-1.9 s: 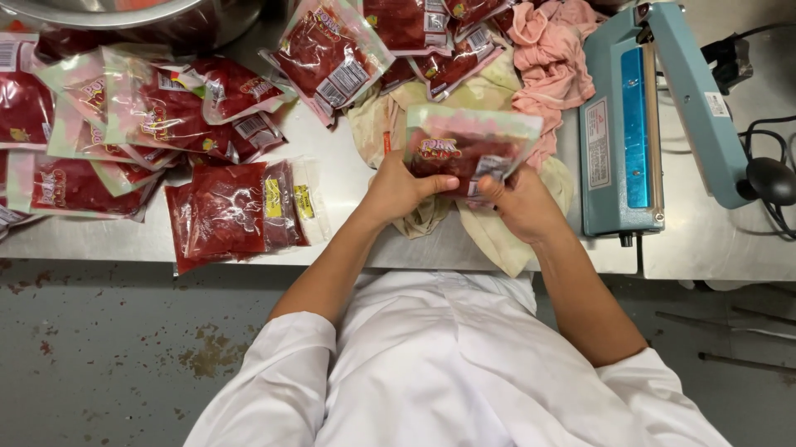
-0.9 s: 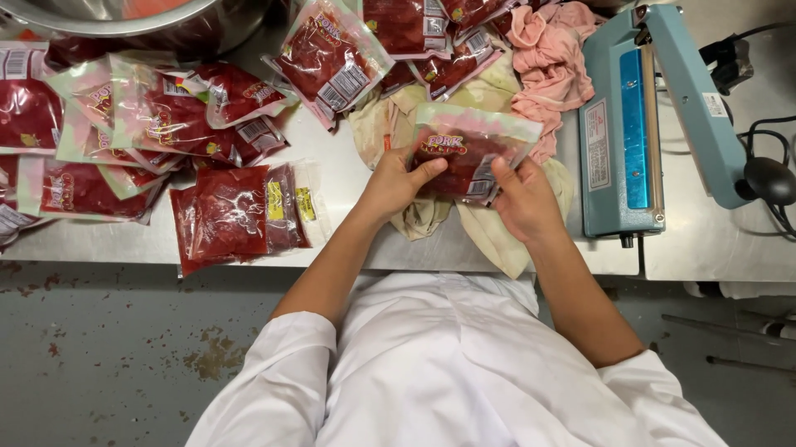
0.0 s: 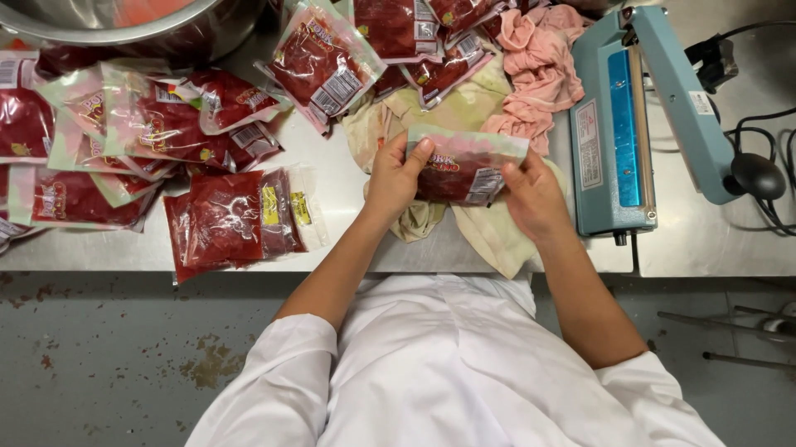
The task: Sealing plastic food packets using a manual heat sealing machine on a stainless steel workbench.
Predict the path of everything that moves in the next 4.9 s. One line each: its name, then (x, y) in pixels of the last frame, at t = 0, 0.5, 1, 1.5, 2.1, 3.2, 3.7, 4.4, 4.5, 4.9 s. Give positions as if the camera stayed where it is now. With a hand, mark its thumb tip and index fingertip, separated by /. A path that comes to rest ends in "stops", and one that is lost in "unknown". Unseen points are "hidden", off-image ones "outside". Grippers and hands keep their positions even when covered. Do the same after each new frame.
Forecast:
pork tocino packet: (463, 165) (464, 139) (520, 190) (613, 119) (596, 121) stops
blue heat sealer lever arm with black knob: (687, 104) (687, 104) (687, 104) (687, 104) (666, 107) (667, 108) (667, 109) (671, 113) (671, 112) (665, 115)
left hand: (429, 140)/(435, 141) (449, 151)/(452, 147) (488, 179)/(499, 168) (601, 108)/(594, 109) (588, 110)/(585, 110) (559, 99)/(574, 108) (559, 98)/(574, 107) (559, 98)/(576, 108) (558, 98)/(577, 106) (564, 93)/(579, 105)
right hand: (504, 163)/(498, 146) (527, 157)/(495, 158) (552, 183)/(546, 181) outside (694, 172)/(691, 150) (694, 180)/(686, 158) (694, 180)/(681, 160) (697, 181)/(685, 164) (697, 180)/(685, 163) (690, 182)/(679, 168)

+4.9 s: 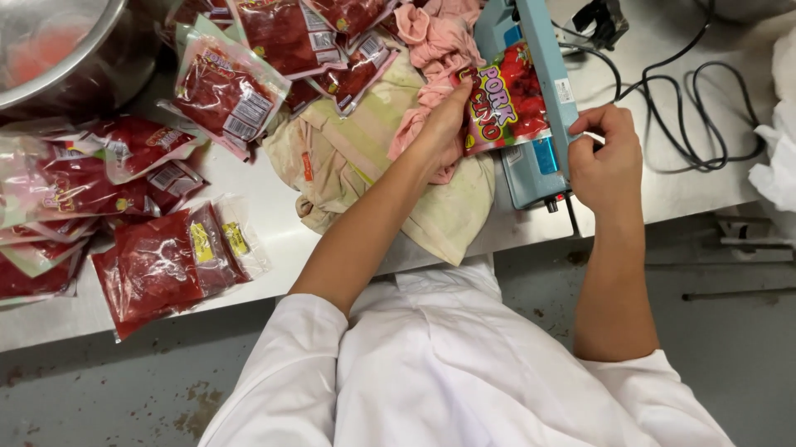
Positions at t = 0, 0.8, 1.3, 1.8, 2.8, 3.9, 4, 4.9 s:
pork tocino packet: (507, 102) (498, 88) (392, 151) (395, 154) (388, 143) (390, 174) stops
blue heat sealer lever arm with black knob: (552, 84) (573, 70) stops
left hand: (471, 80)/(490, 88) (484, 72)/(479, 80) (310, 143)/(365, 181) (394, 152)/(395, 116) (394, 171)/(347, 67) (386, 190)/(379, 178) (385, 188)/(381, 178) (385, 180)/(378, 176)
right hand: (590, 144)/(577, 133) (621, 90)/(618, 63) (410, 136)/(412, 141) (422, 126)/(418, 139) (405, 128)/(400, 135) (395, 172)/(391, 171) (396, 171)/(394, 171) (393, 166)/(394, 160)

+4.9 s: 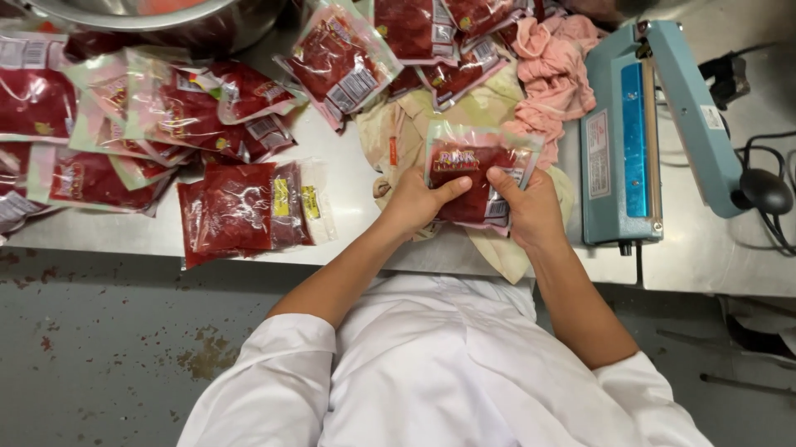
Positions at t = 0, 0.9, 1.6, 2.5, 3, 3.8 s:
pork tocino packet: (480, 174) outside (338, 7) stops
pork tocino packet: hidden outside outside outside outside (477, 174)
left hand: (478, 181)/(466, 175) outside outside outside outside (443, 161)/(442, 150)
right hand: (486, 169)/(487, 164) (481, 201)/(490, 165) (507, 202)/(495, 183) (523, 193)/(506, 180) (518, 202)/(513, 166) (514, 167)/(519, 167)

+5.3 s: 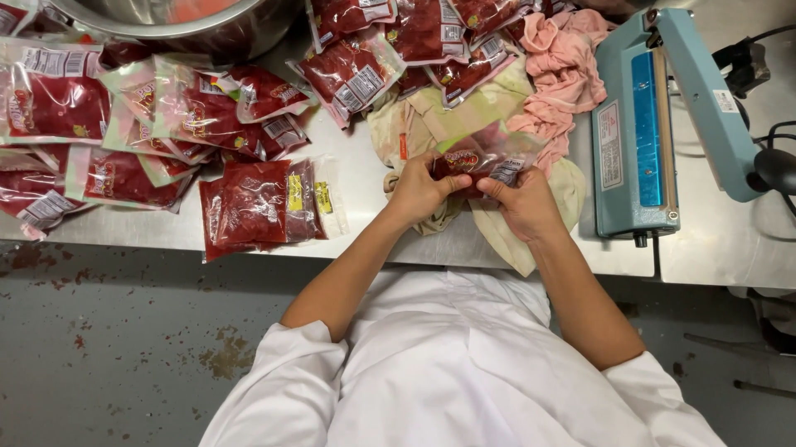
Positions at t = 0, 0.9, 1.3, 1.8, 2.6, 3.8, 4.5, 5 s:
pork tocino packet: (485, 160) (479, 164) (484, 166) (484, 164) (481, 163) (482, 176) (480, 181) (520, 183)
left hand: (472, 178)/(458, 165) (477, 186)/(459, 166) (487, 185)/(470, 161) (468, 175)/(463, 156) (455, 165)/(452, 141) (434, 153)/(439, 166) (432, 159)/(437, 171) (488, 188)/(466, 191)
right hand: (470, 180)/(477, 161) (514, 151)/(510, 146) (524, 147)/(516, 141) (488, 178)/(505, 143) (517, 162)/(517, 143) (538, 156)/(527, 166) (523, 148)/(517, 134) (566, 171)/(566, 183)

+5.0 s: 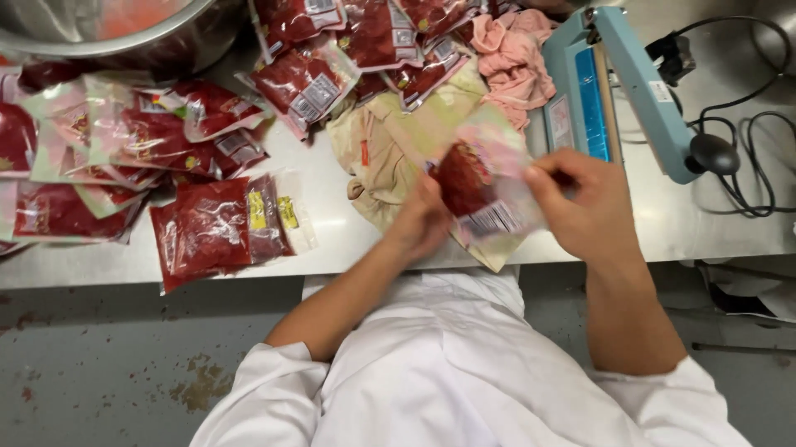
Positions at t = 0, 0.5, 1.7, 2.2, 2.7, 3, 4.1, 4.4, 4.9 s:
pork tocino packet: (485, 184) (588, 138) (577, 117) (568, 116) stops
blue heat sealer lever arm with black knob: (647, 93) (647, 93) (635, 98) (624, 105) (629, 104) (628, 106) (626, 111) (626, 110) (628, 102)
left hand: (454, 191)/(434, 195) (580, 120)/(566, 121) (588, 97)/(537, 98) (576, 95)/(532, 100) (584, 107)/(530, 100) (584, 109)/(534, 100) (563, 106)/(536, 104) stops
right hand: (527, 170)/(528, 181) (632, 128)/(636, 139) (668, 157)/(672, 133) (649, 170)/(650, 153) (656, 168)/(652, 151) (655, 169)/(650, 153) (654, 174)/(643, 161) (656, 172)/(643, 160) (668, 163)/(655, 151)

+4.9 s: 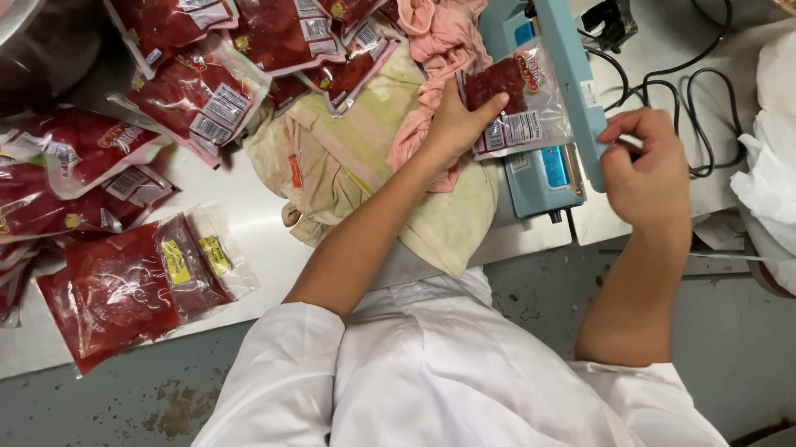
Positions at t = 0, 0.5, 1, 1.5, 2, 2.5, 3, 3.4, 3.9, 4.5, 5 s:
pork tocino packet: (515, 102) (510, 100) (510, 103) (511, 104) (523, 87) (424, 174) (392, 186) (381, 184) (376, 174) stops
blue heat sealer lever arm with black knob: (576, 87) (567, 90) (566, 92) (568, 94) (600, 78) stops
left hand: (506, 94)/(477, 86) (490, 85)/(480, 81) (491, 90)/(491, 81) (497, 89)/(492, 81) (514, 75)/(502, 65) (388, 155)/(393, 133) (362, 173)/(361, 155) (353, 168)/(342, 151) (396, 180)/(386, 137) (423, 211)/(389, 139) (402, 203)/(384, 154)
right hand: (622, 153)/(608, 140) (605, 163)/(593, 152) (604, 164)/(591, 152) (604, 162)/(590, 153) (647, 94)/(643, 101) (473, 165)/(472, 175) (435, 167)/(438, 179) (419, 163)/(422, 176) (418, 153)/(416, 168) (419, 152)/(414, 164) (415, 154)/(410, 166)

